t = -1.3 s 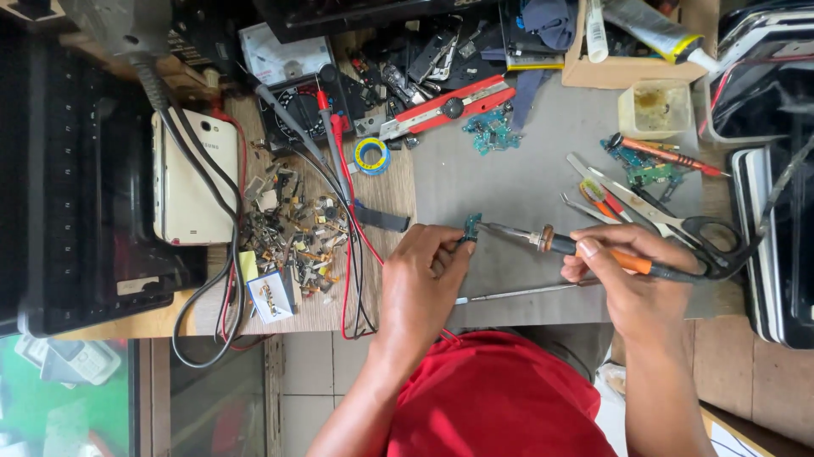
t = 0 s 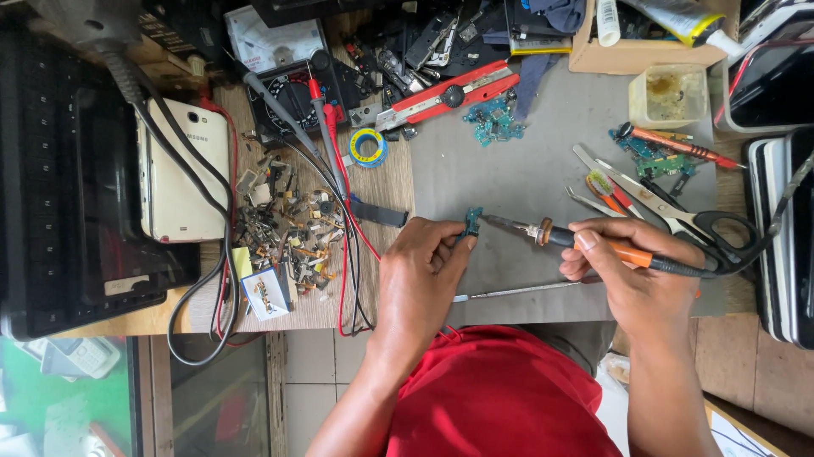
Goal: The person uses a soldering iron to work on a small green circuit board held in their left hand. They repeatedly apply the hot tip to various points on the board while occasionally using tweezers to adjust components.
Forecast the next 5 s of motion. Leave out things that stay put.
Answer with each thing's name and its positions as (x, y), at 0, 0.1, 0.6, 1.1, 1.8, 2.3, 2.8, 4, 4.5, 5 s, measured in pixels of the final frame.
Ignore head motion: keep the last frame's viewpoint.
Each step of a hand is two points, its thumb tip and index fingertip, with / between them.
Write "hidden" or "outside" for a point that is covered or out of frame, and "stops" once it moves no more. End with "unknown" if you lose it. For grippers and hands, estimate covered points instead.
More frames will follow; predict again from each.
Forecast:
right hand: (584, 230)/(579, 224) (582, 232)/(578, 225) (578, 239)/(578, 229) (568, 250)/(574, 226) (567, 248)/(575, 241) (574, 249)/(577, 228) (567, 249)/(575, 232) (574, 236)/(576, 227) (574, 236)/(575, 227) (576, 237)/(582, 225)

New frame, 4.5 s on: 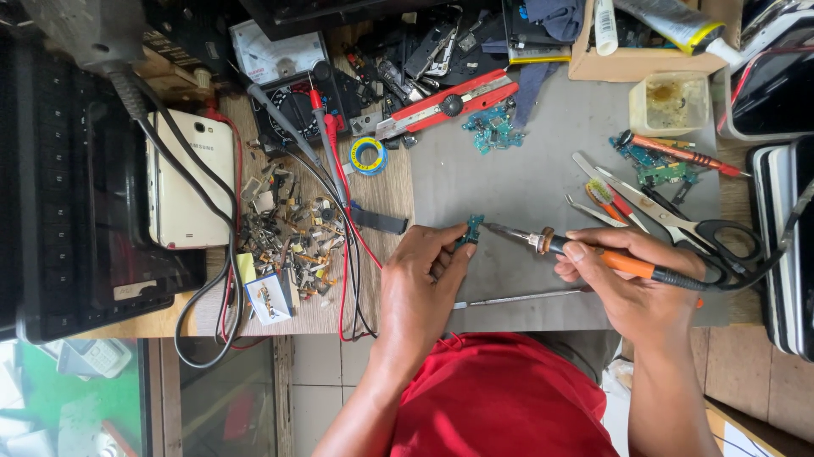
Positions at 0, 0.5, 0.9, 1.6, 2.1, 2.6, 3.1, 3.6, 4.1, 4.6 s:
orange-handled soldering iron: (591, 253) (598, 253) (591, 255) (607, 252) (624, 235) (625, 232) (628, 234) outside outside outside
small green circuit board: (473, 228) (473, 229) (473, 230) (474, 230) (502, 287) (491, 253) (481, 233) (513, 143) hidden hidden
left hand: (468, 251)/(466, 230) (469, 250)/(466, 229) (469, 249)/(466, 227) (470, 251)/(454, 225) (488, 315)/(461, 300) (480, 283)/(445, 283) (465, 252)/(443, 254) (507, 157)/(489, 159) (506, 215)/(469, 232) (503, 228)/(475, 233)
right hand: (572, 245)/(574, 235) (575, 245)/(581, 234) (571, 246)/(577, 233) (583, 245)/(591, 232) (624, 240)/(622, 215) (626, 236)/(624, 216) (622, 233)/(623, 210) outside outside outside

